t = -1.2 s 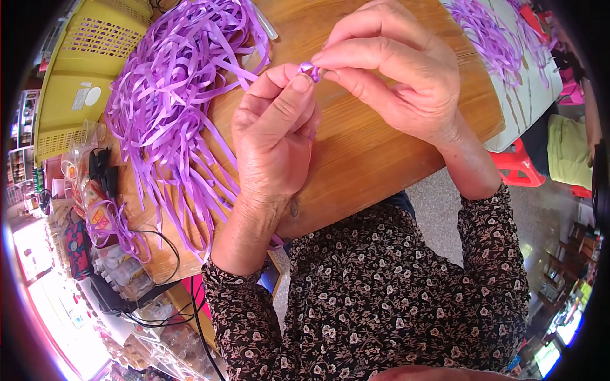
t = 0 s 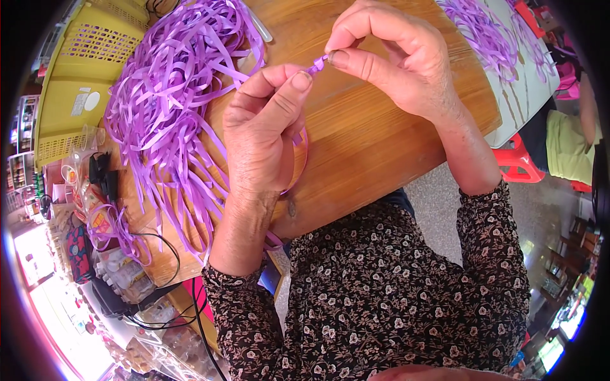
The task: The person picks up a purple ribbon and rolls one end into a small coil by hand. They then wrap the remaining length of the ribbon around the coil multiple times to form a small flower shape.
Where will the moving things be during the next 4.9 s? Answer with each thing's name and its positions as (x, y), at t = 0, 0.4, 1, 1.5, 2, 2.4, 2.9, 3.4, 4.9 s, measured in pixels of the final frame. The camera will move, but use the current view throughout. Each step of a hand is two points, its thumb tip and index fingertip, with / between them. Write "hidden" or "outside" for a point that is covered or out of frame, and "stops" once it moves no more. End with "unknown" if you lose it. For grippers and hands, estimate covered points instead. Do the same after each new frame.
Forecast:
purple satin ribbon: (316, 66) (314, 63) (300, 68) (307, 63) (304, 63) (295, 148) (259, 118) (305, 96) (304, 67)
left hand: (298, 74)/(307, 69) (298, 74)/(303, 71) (283, 73)/(281, 70) (282, 76)/(283, 73) (290, 72)/(289, 70) (267, 63)/(290, 67) (153, 78)/(172, 59) (279, 55)/(267, 35) (285, 68)/(287, 65)
right hand: (347, 61)/(354, 58) (342, 65)/(337, 47) (335, 50)/(329, 42) (338, 62)/(327, 31) (342, 52)/(335, 40) outside (308, 146)/(287, 135) (329, 81)/(316, 73) (358, 16)/(344, 8)

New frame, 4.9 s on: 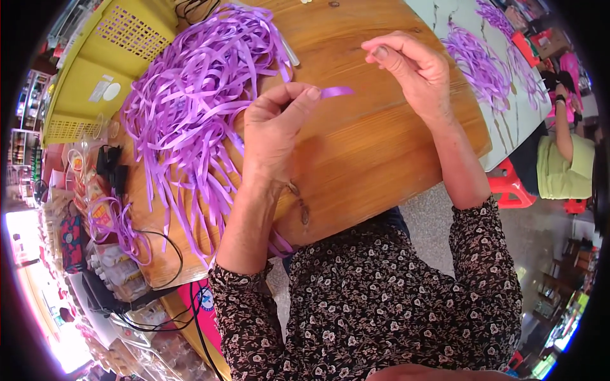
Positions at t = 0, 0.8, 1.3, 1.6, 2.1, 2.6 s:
purple satin ribbon: (330, 92) (322, 98) (335, 69) (324, 80) (323, 85) (329, 92)
left hand: (315, 91)/(315, 89) (306, 88)/(303, 84) (321, 92)/(318, 85) (326, 95)/(324, 87) (327, 96)/(327, 92) (325, 97)/(329, 96)
right hand: (377, 54)/(366, 46) (349, 105)/(340, 98) (356, 84)/(337, 68) (343, 97)/(324, 81) (339, 100)/(326, 83) (339, 103)/(330, 87)

